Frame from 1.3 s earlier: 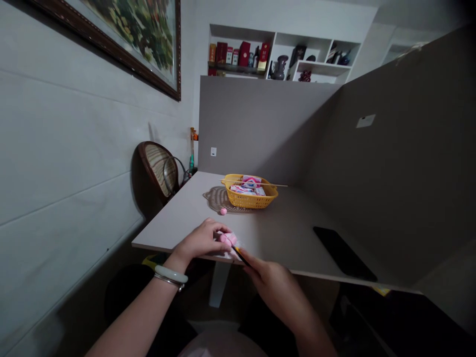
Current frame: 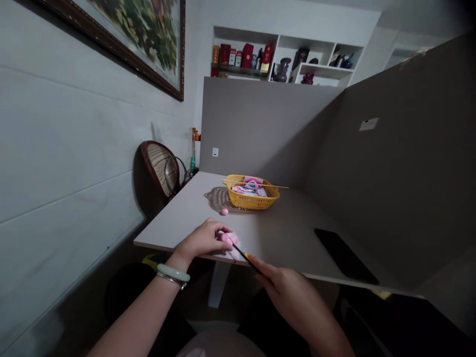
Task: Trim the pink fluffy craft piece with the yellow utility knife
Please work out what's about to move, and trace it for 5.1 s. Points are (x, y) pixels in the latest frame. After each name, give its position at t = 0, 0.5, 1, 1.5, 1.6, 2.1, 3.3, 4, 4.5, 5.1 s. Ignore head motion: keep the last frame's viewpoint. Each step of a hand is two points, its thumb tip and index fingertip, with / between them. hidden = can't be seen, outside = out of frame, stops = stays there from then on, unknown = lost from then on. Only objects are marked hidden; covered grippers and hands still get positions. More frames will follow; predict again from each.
yellow utility knife: (248, 260) (244, 257) (237, 254) (245, 260) (247, 260) (242, 258) (243, 262) (240, 259) (237, 256) (236, 254)
right hand: (254, 272)/(242, 254) (253, 269)/(241, 251) (249, 268)/(238, 248) (252, 271)/(240, 252) (254, 273)/(242, 255) (252, 271)/(241, 251) (256, 281)/(242, 255) (250, 273)/(239, 252) (247, 268)/(236, 249) (247, 267)/(235, 247)

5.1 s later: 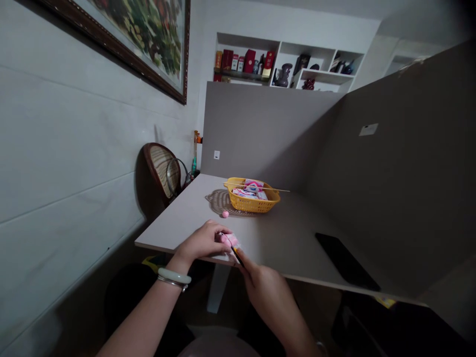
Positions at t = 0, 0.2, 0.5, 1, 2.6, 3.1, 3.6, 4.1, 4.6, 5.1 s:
yellow utility knife: (238, 257) (241, 260) (242, 260) (245, 263) (251, 274) (253, 275) (249, 268) (245, 261) (245, 261) (241, 259)
right hand: (248, 270)/(237, 249) (252, 275)/(239, 251) (254, 276)/(241, 254) (258, 282)/(244, 257) unknown

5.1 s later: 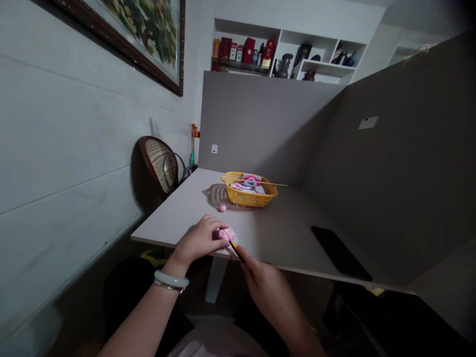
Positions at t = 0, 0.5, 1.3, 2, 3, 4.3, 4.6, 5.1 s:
yellow utility knife: (238, 252) (240, 253) (241, 253) (238, 252) (237, 257) (238, 254) (238, 255) (252, 260)
left hand: (227, 242)/(231, 229) (228, 241)/(232, 229) (228, 240)/(232, 229) (224, 239)/(224, 229) (223, 237)/(223, 232) (225, 238)/(224, 235) (223, 236)/(223, 233) (222, 236)/(222, 232)
right hand: (252, 269)/(239, 248) (253, 271)/(240, 248) (254, 269)/(240, 248) (253, 270)/(239, 247) (258, 286)/(240, 257) (252, 275)/(239, 248) (255, 278)/(240, 252) (268, 284)/(249, 256)

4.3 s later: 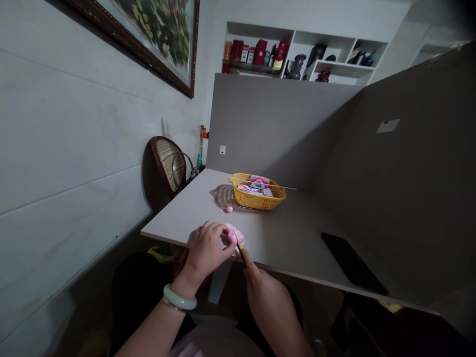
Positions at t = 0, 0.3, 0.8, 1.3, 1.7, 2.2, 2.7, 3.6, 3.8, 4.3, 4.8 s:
yellow utility knife: (242, 256) (243, 256) (257, 262) (247, 258) (241, 250) (241, 253) (243, 250) (250, 261) (244, 254) (243, 253) (247, 258)
left hand: (231, 239)/(229, 235) (229, 237)/(229, 233) (227, 236)/(227, 232) (228, 236)/(227, 232) (229, 236)/(227, 232) (229, 235)/(227, 232) (231, 235)/(229, 230) (234, 246)/(239, 235) stops
right hand: (257, 277)/(244, 250) (259, 281)/(245, 253) (272, 288)/(254, 259) (265, 282)/(249, 254) (256, 270)/(242, 241) (258, 275)/(243, 247) (257, 269)/(243, 244) (262, 277)/(249, 254) (259, 272)/(244, 248) stops

